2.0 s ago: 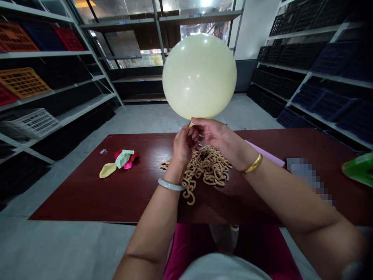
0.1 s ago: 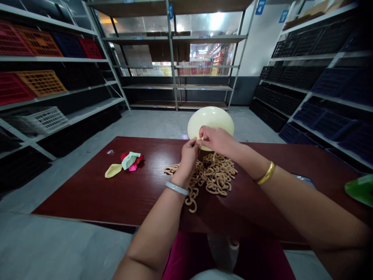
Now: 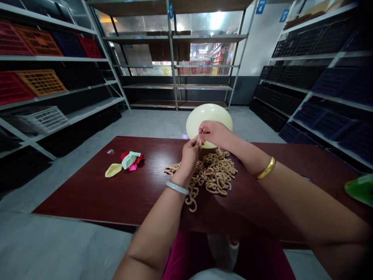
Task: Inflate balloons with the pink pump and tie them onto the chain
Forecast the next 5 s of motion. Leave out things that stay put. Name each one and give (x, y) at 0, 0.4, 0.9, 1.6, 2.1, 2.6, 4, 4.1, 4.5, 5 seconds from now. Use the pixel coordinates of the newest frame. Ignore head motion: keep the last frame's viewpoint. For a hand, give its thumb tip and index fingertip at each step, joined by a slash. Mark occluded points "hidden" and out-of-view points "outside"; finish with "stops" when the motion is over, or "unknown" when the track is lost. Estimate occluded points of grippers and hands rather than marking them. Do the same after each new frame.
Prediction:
inflated pale yellow balloon: (209, 123) (201, 125) (205, 91) (203, 111) (213, 126) (205, 130) (207, 112) (211, 110) (210, 111) (210, 115)
tan C-shaped chain link: (200, 139) (198, 143) (202, 144) (208, 146) (212, 151) (211, 154) (213, 149) stops
left hand: (203, 142)/(202, 145) (202, 142)/(199, 143) (207, 145)/(202, 144) (210, 145)/(212, 147) (212, 147)/(215, 153) (211, 150)/(213, 153) (214, 147)/(216, 148) (215, 147)/(216, 148) (215, 148)/(216, 153) (215, 148)/(216, 152)
right hand: (197, 136)/(198, 135) (200, 145)/(205, 150) (200, 145)/(199, 147) (210, 152)/(210, 153) (216, 150)/(215, 149) (213, 150)/(214, 149) (217, 148)/(218, 146) (216, 148)/(217, 145) (219, 146)/(217, 146) (218, 147)/(219, 148)

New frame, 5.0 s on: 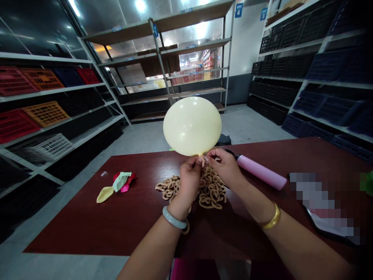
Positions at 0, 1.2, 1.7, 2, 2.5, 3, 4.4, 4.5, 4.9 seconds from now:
inflated pale yellow balloon: (192, 126) (198, 138) (193, 136) (193, 137) (200, 140) (192, 134) (203, 145) stops
tan C-shaped chain link: (203, 161) (203, 158) (203, 157) (202, 160) (219, 158) (208, 156) hidden hidden hidden
left hand: (202, 159)/(205, 162) (204, 158)/(205, 158) (203, 158)/(206, 157) (203, 159)/(205, 163) (214, 165)/(217, 170) (205, 160)/(208, 161) (190, 158)/(191, 149) (178, 156)/(180, 148) (168, 155)/(169, 148)
right hand: (205, 158)/(206, 159) (206, 158)/(208, 159) (206, 160)/(203, 161) (207, 157)/(207, 159) (222, 146)/(223, 150) (210, 153)/(213, 158) (155, 146)/(158, 143) unknown

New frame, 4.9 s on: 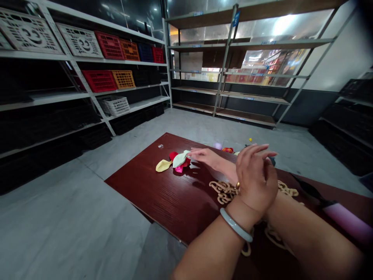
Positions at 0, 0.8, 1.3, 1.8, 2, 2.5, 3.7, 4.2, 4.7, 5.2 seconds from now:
mint green balloon: (181, 159) (258, 166) (267, 177) (241, 165) (235, 160) (229, 158) (235, 159) (236, 165) (231, 165) (199, 141)
pink hand pump: (347, 221) (347, 221) (347, 221) (334, 209) (323, 193) (299, 202) (300, 201) (298, 200) (294, 203) (288, 208)
left hand: (269, 162)/(279, 155) (278, 167)/(289, 174) (303, 183)/(313, 189) (262, 162)/(270, 163) (250, 156)/(259, 158) (252, 155)/(258, 158) (279, 165)/(268, 157) (278, 167)/(283, 170) (266, 161)/(270, 174) (238, 142)/(233, 158)

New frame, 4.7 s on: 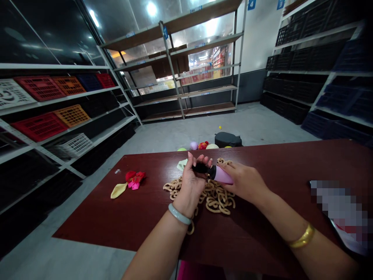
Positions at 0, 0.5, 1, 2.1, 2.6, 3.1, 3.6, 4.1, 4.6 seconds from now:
mint green balloon: (182, 164) (146, 155) (151, 155) (154, 160) (152, 156) (146, 152) (159, 150) (141, 150) (158, 151)
pink hand pump: (224, 176) (221, 181) (222, 182) (224, 179) (221, 174) (236, 157) (222, 159) (237, 158) (223, 164)
left hand: (190, 153)/(196, 162) (163, 147)/(166, 161) (173, 148)/(178, 164) (178, 151)/(184, 166) (176, 147)/(181, 162) (169, 140)/(177, 153) (183, 139)/(190, 152) (165, 140)/(172, 152) (184, 142)/(192, 156)
right hand: (222, 181)/(218, 164) (219, 186)/(214, 168) (220, 186)/(220, 174) (223, 184)/(220, 167) (218, 179)/(221, 168) (229, 160)/(232, 151) (216, 163)/(220, 154) (228, 159)/(233, 152) (216, 166)/(220, 156)

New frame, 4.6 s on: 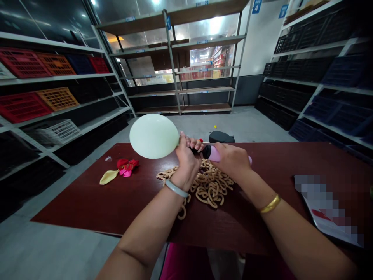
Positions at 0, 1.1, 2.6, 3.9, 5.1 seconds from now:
mint green balloon: (154, 136) (153, 132) (126, 137) (129, 136) (139, 140)
pink hand pump: (218, 154) (218, 154) (226, 151) (231, 150) (227, 153)
left hand: (182, 130)/(189, 145) (180, 130)/(185, 144) (158, 128)/(163, 140) (164, 129)/(168, 141) (171, 131)/(176, 143)
right hand: (211, 157)/(215, 149) (213, 157)/(216, 148) (221, 154)/(225, 146) (224, 152)/(228, 145) (221, 155)/(225, 147)

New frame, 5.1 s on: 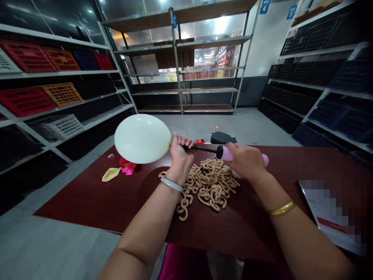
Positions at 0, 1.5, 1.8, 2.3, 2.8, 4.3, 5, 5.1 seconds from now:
mint green balloon: (143, 138) (155, 139) (144, 138) (154, 135) (158, 138) (127, 137) (150, 133) (142, 136)
pink hand pump: (231, 155) (223, 158) (225, 157) (227, 156) (221, 160) (235, 154) (224, 158) (229, 155)
left hand: (176, 130)/(180, 143) (190, 135)/(194, 148) (174, 133)/(176, 143) (184, 135)/(186, 146) (183, 136)/(188, 147) (166, 130)/(170, 141) (183, 135)/(187, 146) (174, 132)/(177, 143)
right hand: (225, 157)/(229, 149) (218, 161)/(222, 154) (222, 160)/(225, 153) (223, 160)/(227, 152) (218, 162)/(222, 157) (228, 157)/(233, 149) (220, 161)/(223, 153) (223, 159)/(226, 151)

